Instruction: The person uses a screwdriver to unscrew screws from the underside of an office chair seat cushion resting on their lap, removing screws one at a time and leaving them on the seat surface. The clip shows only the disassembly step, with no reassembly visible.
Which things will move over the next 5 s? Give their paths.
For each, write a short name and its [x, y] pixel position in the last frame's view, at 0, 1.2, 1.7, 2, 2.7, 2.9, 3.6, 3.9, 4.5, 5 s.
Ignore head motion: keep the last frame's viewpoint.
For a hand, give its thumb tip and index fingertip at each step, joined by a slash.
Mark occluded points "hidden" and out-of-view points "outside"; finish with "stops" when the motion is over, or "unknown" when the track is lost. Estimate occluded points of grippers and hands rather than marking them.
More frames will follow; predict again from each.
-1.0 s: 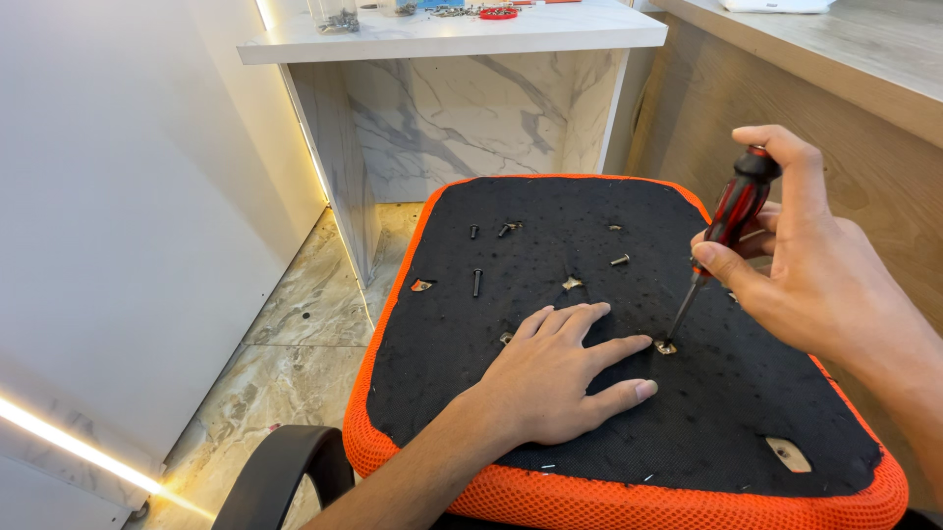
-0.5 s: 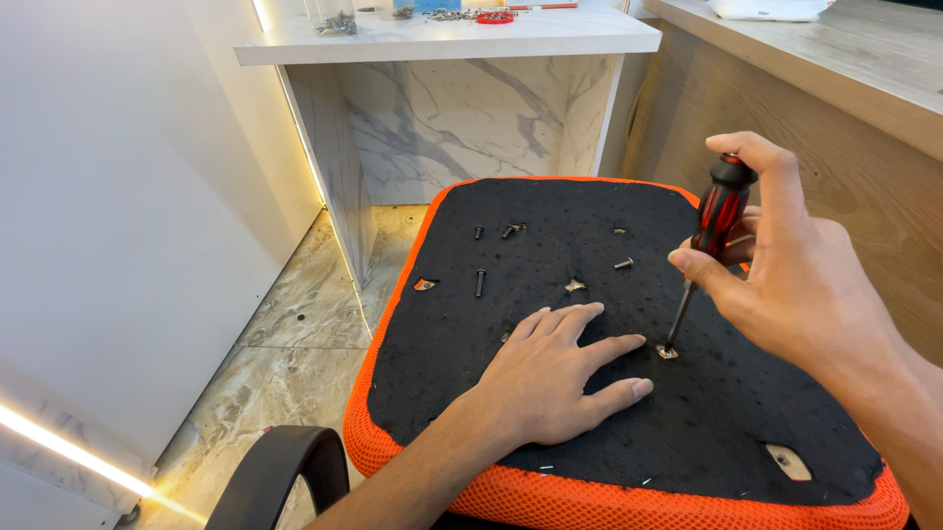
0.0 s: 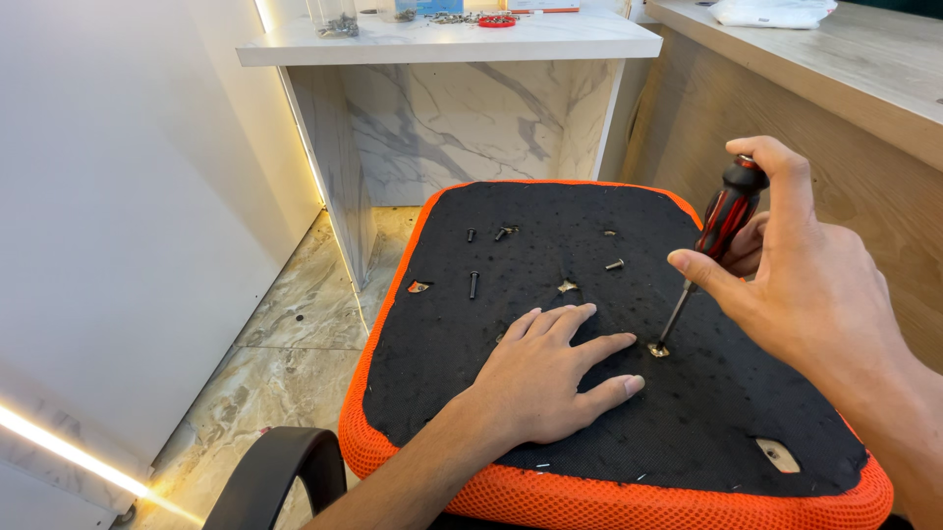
red and black screwdriver: [718, 236] [728, 237] [725, 231] [725, 236] [727, 230] [725, 229] [730, 231] [735, 237] [740, 232] [750, 230]
left hand: [636, 387]/[624, 344] [636, 387]/[625, 341] [636, 387]/[625, 340] [635, 384]/[625, 341] [635, 385]/[624, 339] [635, 384]/[625, 340] [633, 384]/[624, 341] [635, 385]/[625, 340] [635, 387]/[628, 340] [641, 357]/[636, 315]
right hand: [701, 271]/[761, 167] [695, 253]/[767, 147] [696, 238]/[756, 132] [696, 252]/[763, 154] [704, 251]/[765, 145] [694, 235]/[746, 137] [694, 232]/[768, 145] [754, 205]/[763, 170] [745, 227]/[716, 225] [769, 218]/[730, 219]

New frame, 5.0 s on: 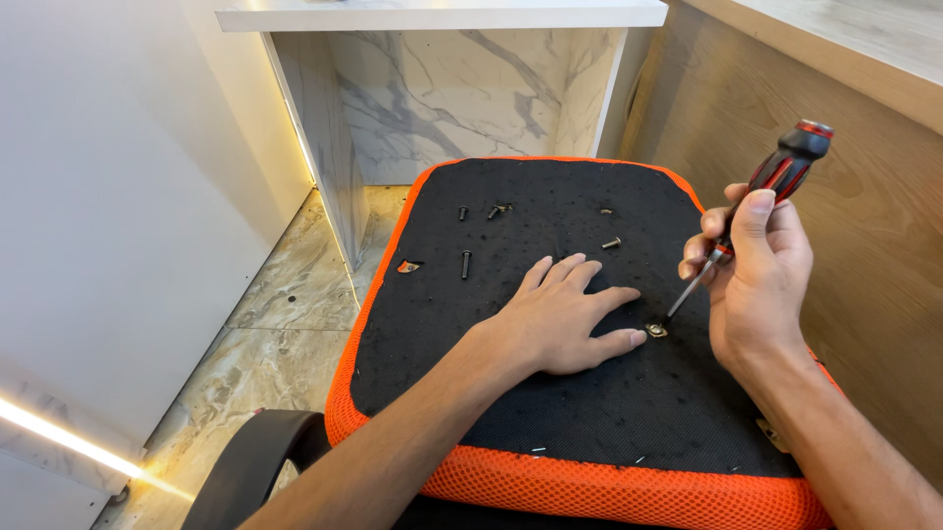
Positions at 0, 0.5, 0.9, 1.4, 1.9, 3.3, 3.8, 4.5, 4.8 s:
red and black screwdriver: [751, 208] [741, 211] [728, 210] [754, 218] [785, 230] [762, 226] [725, 211] [737, 219] [728, 217]
left hand: [636, 339]/[631, 296] [641, 331]/[632, 291] [641, 333]/[633, 291] [645, 353]/[652, 322] [655, 361]/[654, 331] [642, 357]/[646, 339] [645, 358]/[651, 341] [641, 337]/[644, 316] [639, 336]/[631, 294]
right hand: [772, 195]/[731, 196] [761, 194]/[715, 193] [764, 193]/[707, 196] [757, 202]/[720, 218] [825, 204]/[769, 213] [809, 207]/[753, 196] [719, 214]/[719, 184] [761, 201]/[709, 196] [734, 203]/[708, 203]

